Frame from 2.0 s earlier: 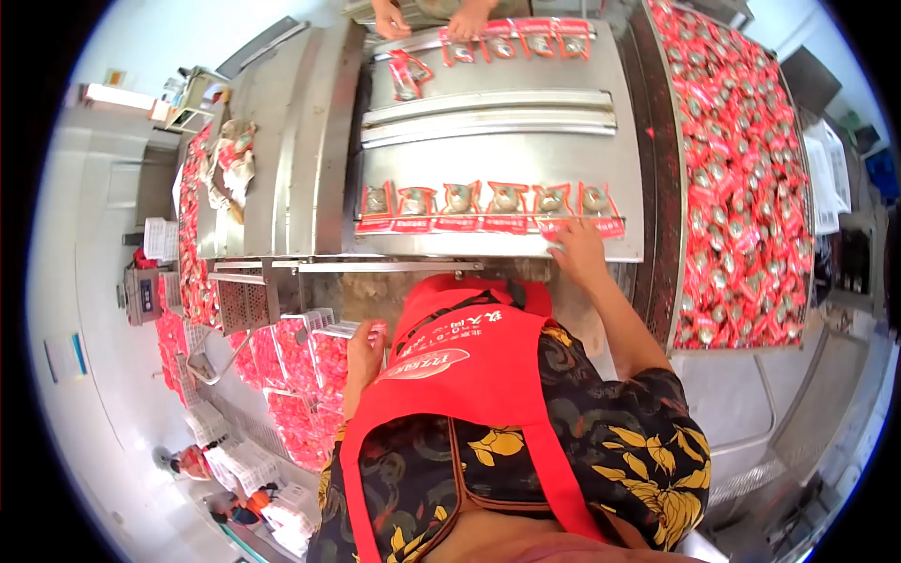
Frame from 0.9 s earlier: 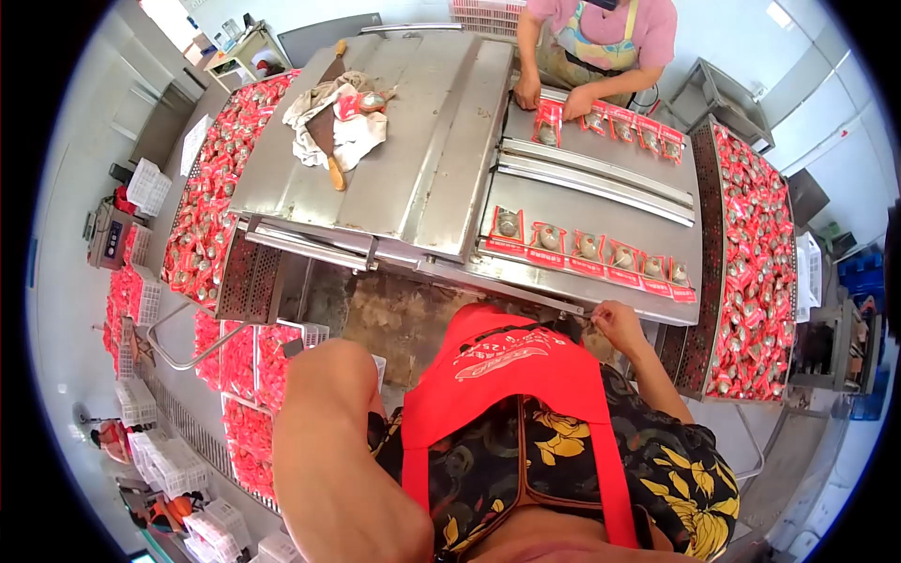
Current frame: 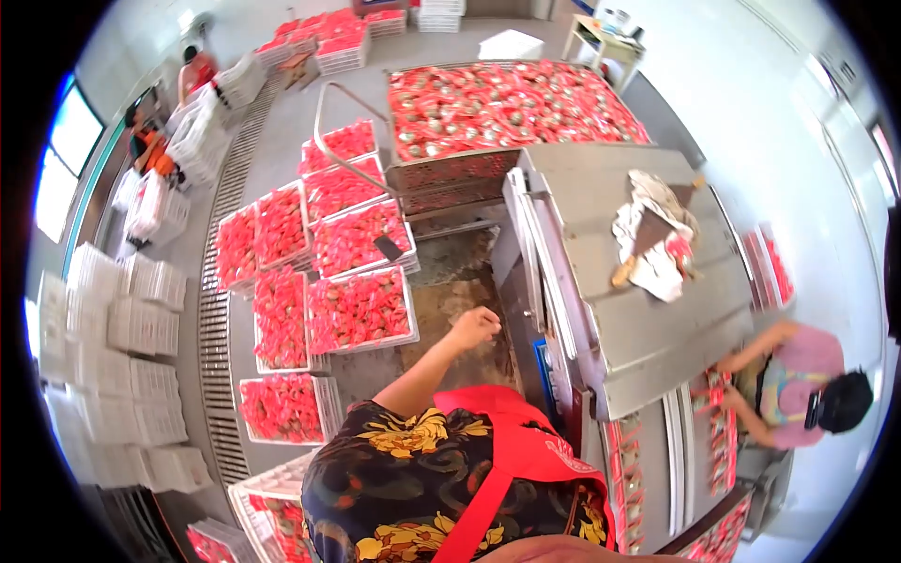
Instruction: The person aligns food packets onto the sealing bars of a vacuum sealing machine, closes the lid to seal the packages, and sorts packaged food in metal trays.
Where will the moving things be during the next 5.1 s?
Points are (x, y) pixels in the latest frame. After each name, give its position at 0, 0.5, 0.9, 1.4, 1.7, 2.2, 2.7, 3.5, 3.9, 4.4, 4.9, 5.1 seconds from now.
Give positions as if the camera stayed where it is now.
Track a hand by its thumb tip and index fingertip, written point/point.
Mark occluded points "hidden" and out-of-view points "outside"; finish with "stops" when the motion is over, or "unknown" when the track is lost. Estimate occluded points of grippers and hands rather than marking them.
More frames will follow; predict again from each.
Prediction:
left hand: (498, 327)/(496, 321) (473, 341)/(468, 335) (466, 356)/(460, 351) (467, 364)/(461, 357) (475, 354)/(470, 346) (507, 277)/(519, 244) (534, 259)/(549, 242) (544, 230)/(550, 228) (548, 235)/(544, 231) (533, 233)/(540, 228) stops
right hand: (590, 478)/(590, 480) (595, 431)/(595, 433) (595, 433)/(595, 435) (594, 440)/(594, 442) (593, 443)/(593, 445) (591, 452)/(591, 454) (592, 452)/(592, 454) (558, 521)/(559, 519) (529, 538)/(529, 538) (526, 542)/(525, 543) (532, 550)/(533, 551) (529, 550)/(530, 551)

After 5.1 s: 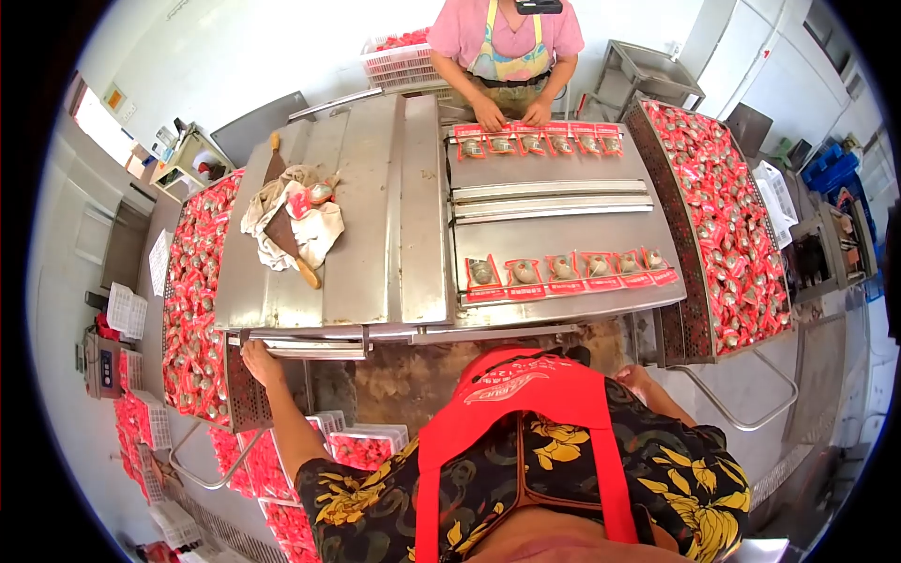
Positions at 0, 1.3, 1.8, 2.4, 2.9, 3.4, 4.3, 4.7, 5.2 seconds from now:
stainless steel vacuum sealer lid: (338, 214) (338, 214) (338, 214) (331, 205) (390, 173) (533, 182) (547, 204) stops
bunch of sealed red food packets: hidden hidden hidden hidden hidden (316, 302) (316, 302) (316, 302) (288, 295)
left hand: (267, 350)/(266, 349) (265, 351)/(266, 348) (270, 354)/(268, 349) (277, 353)/(266, 346) (312, 334)/(294, 353) (532, 341)/(531, 335) (524, 342)/(521, 333) (345, 402)/(346, 399) (251, 340)/(245, 333)
right hand: (616, 380)/(617, 379) (610, 387)/(609, 388) (612, 383)/(612, 383) (619, 372)/(619, 375) (596, 351)/(600, 337) (634, 329)/(635, 317) (628, 328)/(624, 317) (385, 301)/(393, 270) (349, 275)/(358, 257)

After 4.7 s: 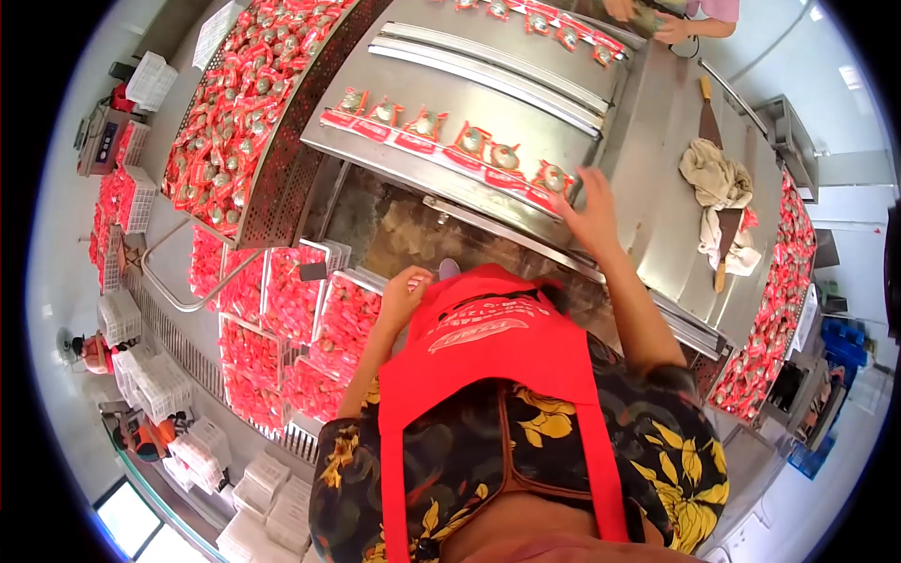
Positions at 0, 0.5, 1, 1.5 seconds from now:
bunch of sealed red food packets: (448, 142) (411, 118) (394, 98) (336, 59)
left hand: (428, 279)/(429, 275) (333, 154)/(327, 141) (405, 102)/(396, 84) (380, 60)/(384, 61)
right hand: (559, 202)/(583, 175) (497, 135)/(517, 122) (439, 100)/(454, 106) (389, 43)/(401, 55)

